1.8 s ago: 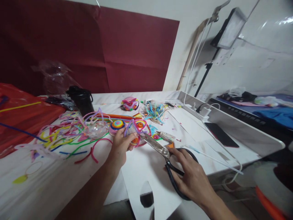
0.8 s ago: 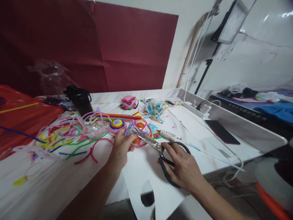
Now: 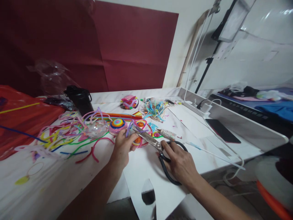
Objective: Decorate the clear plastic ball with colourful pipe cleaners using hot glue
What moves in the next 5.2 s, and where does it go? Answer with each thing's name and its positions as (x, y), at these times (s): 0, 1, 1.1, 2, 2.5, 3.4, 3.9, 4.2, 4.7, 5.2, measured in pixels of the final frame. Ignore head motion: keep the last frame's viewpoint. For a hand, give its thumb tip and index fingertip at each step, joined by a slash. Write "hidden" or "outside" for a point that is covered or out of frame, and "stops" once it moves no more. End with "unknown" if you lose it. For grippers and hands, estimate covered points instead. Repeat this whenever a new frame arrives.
plastic ball decorated with pipe cleaners: (138, 133) (139, 134) (139, 135) (139, 131) (142, 131) (141, 130) (144, 133) (145, 134) (148, 137) (151, 142)
black-handled scissors: (161, 149) (164, 149) (166, 150) (190, 126) (201, 126) stops
white hot glue gun: (170, 136) (170, 136) (170, 136) (170, 136) (170, 136) (170, 136) (185, 137) (202, 130) (263, 134) (241, 154)
left hand: (140, 133)/(133, 132) (142, 133)/(134, 133) (142, 133)/(134, 133) (142, 137)/(131, 125) (143, 138)/(135, 125) (144, 137)/(134, 123) unknown
right hand: (160, 153)/(160, 143) (164, 152)/(161, 144) (164, 152)/(162, 144) (192, 129)/(191, 123) (184, 139)/(179, 137) (190, 146)/(187, 142) (178, 145)/(181, 140) (193, 142)/(193, 137) (207, 151)/(206, 151) (203, 172)/(199, 177)

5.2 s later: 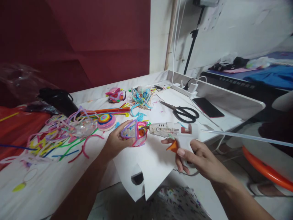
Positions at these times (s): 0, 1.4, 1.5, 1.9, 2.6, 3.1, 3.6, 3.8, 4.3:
plastic ball decorated with pipe cleaners: (135, 133) (139, 141) (139, 141) (138, 142) stops
left hand: (134, 138)/(131, 121) (133, 148)/(137, 132) (132, 149)/(137, 133) (131, 148)/(137, 134) (131, 147)/(137, 134) (130, 147)/(136, 135) (131, 148)/(137, 135) stops
right hand: (176, 151)/(176, 155) (178, 152)/(194, 158) (178, 152)/(197, 156) (180, 151)/(202, 154) (179, 149)/(183, 147) (177, 143)/(191, 150) (180, 146)/(191, 155) (179, 147)/(195, 158) (177, 146)/(178, 151)

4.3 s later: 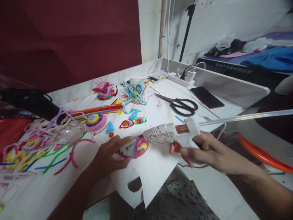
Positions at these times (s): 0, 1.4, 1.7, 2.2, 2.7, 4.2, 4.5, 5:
plastic ball decorated with pipe cleaners: (135, 147) (135, 148) (135, 148) (135, 148) (135, 147) (135, 146) (134, 146) (126, 132)
white hot glue gun: (176, 134) (177, 135) (176, 134) (177, 135) (179, 135) (179, 137) (181, 138) (178, 144)
left hand: (126, 153)/(132, 139) (126, 153)/(133, 139) (126, 153)/(132, 139) (126, 153)/(133, 139) (126, 153)/(132, 139) (125, 153)/(132, 138) (127, 153)/(131, 136) (128, 141)/(119, 121)
right hand: (178, 153)/(179, 156) (178, 151)/(179, 154) (177, 150)/(180, 155) (178, 151)/(180, 156) (181, 152)/(209, 158) (180, 152)/(203, 164) (181, 151)/(205, 158) (181, 161)/(201, 162)

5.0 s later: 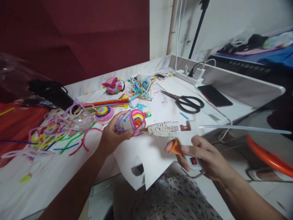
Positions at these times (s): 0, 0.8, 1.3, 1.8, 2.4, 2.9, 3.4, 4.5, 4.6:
plastic ball decorated with pipe cleaners: (132, 122) (126, 122) (128, 122) (125, 119) (126, 118) (129, 120) (132, 123) (136, 127) (136, 127)
white hot glue gun: (179, 133) (168, 126) (167, 123) (177, 126) (186, 107) (175, 104) (171, 111) stops
left hand: (133, 130)/(126, 113) (128, 125)/(121, 112) (130, 128)/(124, 113) (127, 118)/(119, 108) (128, 117)/(120, 108) unknown
right hand: (181, 148)/(200, 152) (164, 140)/(182, 143) (164, 135)/(182, 138) (174, 140)/(193, 147) (192, 119)/(186, 105) (183, 112)/(178, 107) (130, 109)/(132, 112) (140, 120)/(132, 109) (141, 119)/(132, 109)

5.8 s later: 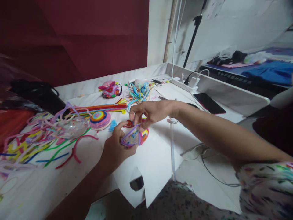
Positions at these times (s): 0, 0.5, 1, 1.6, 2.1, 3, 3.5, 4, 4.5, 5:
plastic ball decorated with pipe cleaners: (135, 135) (134, 134) (134, 135) (135, 133) (135, 133) (135, 131) (135, 131) (134, 130) stops
left hand: (133, 144)/(127, 124) (133, 145)/(128, 125) (133, 145)/(128, 124) (134, 143)/(128, 124) (134, 142)/(128, 122) (130, 136)/(127, 128) (130, 135)/(127, 127) stops
right hand: (141, 134)/(133, 123) (140, 129)/(133, 127) (138, 127)/(136, 129) (137, 125)/(138, 128) (139, 122)/(139, 126) (137, 119)/(138, 124) (137, 118)/(137, 122) (136, 118)/(136, 121) (137, 118)/(134, 120) (143, 127)/(142, 130)

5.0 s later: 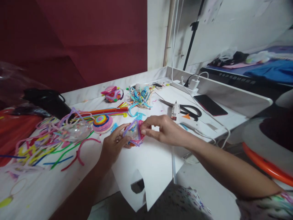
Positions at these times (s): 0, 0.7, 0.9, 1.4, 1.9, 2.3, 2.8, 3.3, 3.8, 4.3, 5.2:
left hand: (131, 136)/(129, 125) (131, 136)/(130, 126) (131, 136)/(130, 126) (130, 135)/(128, 126) (126, 134)/(123, 136) (125, 135)/(127, 136) (130, 138)/(128, 138) (129, 138)/(127, 138) (130, 138)/(128, 139) (130, 136)/(128, 139) (131, 139)/(121, 125)
right hand: (143, 130)/(142, 133) (139, 124)/(137, 126) (139, 123)/(138, 126) (139, 122)/(137, 123) (137, 120)/(134, 115) (137, 119)/(133, 115) (137, 119)/(134, 114) (137, 119)/(133, 114) (138, 119)/(132, 115) (137, 120)/(132, 115) (136, 122)/(133, 116)

